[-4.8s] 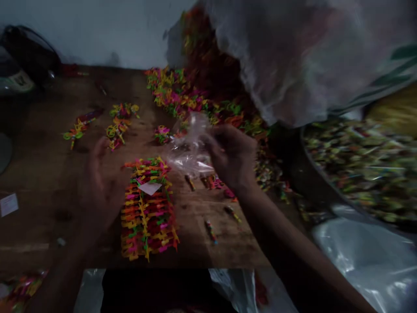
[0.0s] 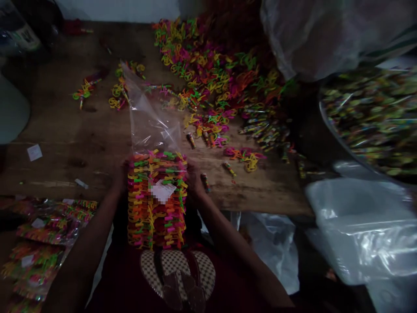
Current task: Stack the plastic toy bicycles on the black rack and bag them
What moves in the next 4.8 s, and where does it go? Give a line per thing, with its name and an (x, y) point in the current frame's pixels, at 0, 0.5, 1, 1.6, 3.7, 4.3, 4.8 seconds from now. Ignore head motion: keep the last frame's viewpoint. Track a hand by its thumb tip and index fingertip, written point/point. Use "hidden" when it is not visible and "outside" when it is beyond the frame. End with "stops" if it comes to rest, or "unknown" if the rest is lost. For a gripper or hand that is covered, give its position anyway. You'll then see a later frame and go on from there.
rack stacked with colorful toy bicycles: (157, 200) (161, 201) (159, 196) (157, 185) (159, 166) (158, 138) (154, 142)
clear plastic bag: (153, 126) (164, 127) (158, 129) (160, 134) (158, 156) (157, 129) (152, 131)
right hand: (173, 161)/(165, 166) (180, 156)/(173, 161) (172, 167)/(171, 173) (184, 163)/(181, 158) (187, 197)/(188, 202) (184, 168)/(179, 161) (184, 172)/(177, 165)

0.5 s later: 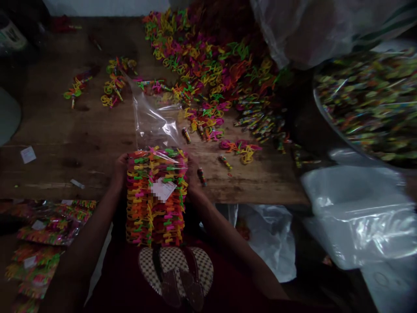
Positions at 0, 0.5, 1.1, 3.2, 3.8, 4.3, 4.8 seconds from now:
rack stacked with colorful toy bicycles: (156, 198) (155, 193) (153, 182) (152, 163) (152, 136) (148, 139) (150, 139)
clear plastic bag: (156, 123) (151, 126) (153, 131) (152, 153) (151, 126) (146, 129) (149, 129)
right hand: (174, 152)/(168, 157) (167, 163)/(166, 169) (178, 159)/(176, 154) (182, 193)/(183, 198) (180, 164)/(174, 157) (180, 168)/(173, 162) (192, 166)/(185, 164)

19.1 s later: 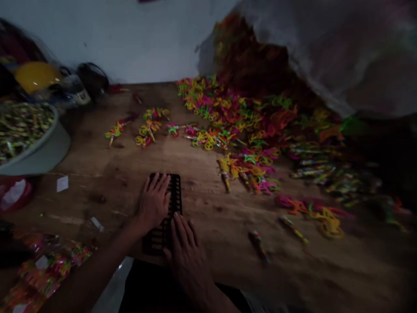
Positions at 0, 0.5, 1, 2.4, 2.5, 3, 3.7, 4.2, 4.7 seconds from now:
black plastic rack: (163, 214) (162, 227) (162, 227) (162, 227) (162, 227) (162, 227) (194, 225) (205, 238) (218, 233)
pink toy bicycle: (179, 130) (179, 130) (179, 130) (195, 127) (196, 127) (200, 119) (205, 203) (212, 205) (200, 217)
yellow and orange toy bicycle: (115, 132) (115, 132) (118, 131) (149, 142) (158, 145) (173, 146) (177, 151) stops
bunch of yellow toy bicycles: (147, 133) (147, 133) (147, 133) (160, 159) (167, 159) (180, 166) stops
yellow and green toy bicycle: (156, 114) (156, 114) (151, 118) (202, 151) stops
left hand: (169, 194)/(172, 178) (109, 128)/(105, 125) (119, 140)/(114, 131) (144, 144)/(147, 140) (152, 144)/(156, 141) (166, 145)/(170, 135) (210, 267)/(205, 241) (182, 218)/(180, 203) (184, 224)/(171, 215)
right hand: (169, 244)/(169, 220) (167, 133)/(166, 129) (148, 124)/(149, 115) (208, 127)/(206, 132) (215, 126)/(212, 130) (211, 118)/(208, 119) (198, 208)/(193, 209) (200, 211)/(203, 219) (197, 225)/(191, 220)

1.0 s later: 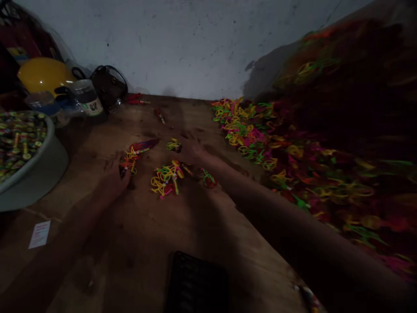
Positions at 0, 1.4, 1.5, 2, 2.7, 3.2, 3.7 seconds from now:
black plastic rack: (197, 287) (197, 287) (197, 287) (197, 287) outside outside outside
pink toy bicycle: (207, 178) (243, 175) (244, 175) (256, 167) outside outside outside
yellow and orange toy bicycle: (129, 161) (175, 196) (188, 204) (217, 219) (234, 248) stops
bunch of yellow toy bicycles: (167, 178) (187, 226) (200, 230) (223, 252) stops
yellow and green toy bicycle: (175, 145) (264, 231) stops
left hand: (128, 170)/(123, 155) (164, 190)/(167, 181) (176, 194)/(180, 185) (199, 204)/(206, 187) outside outside outside
right hand: (169, 152)/(171, 138) (275, 190)/(263, 191) (288, 190)/(272, 188) (286, 178)/(271, 173) outside outside outside

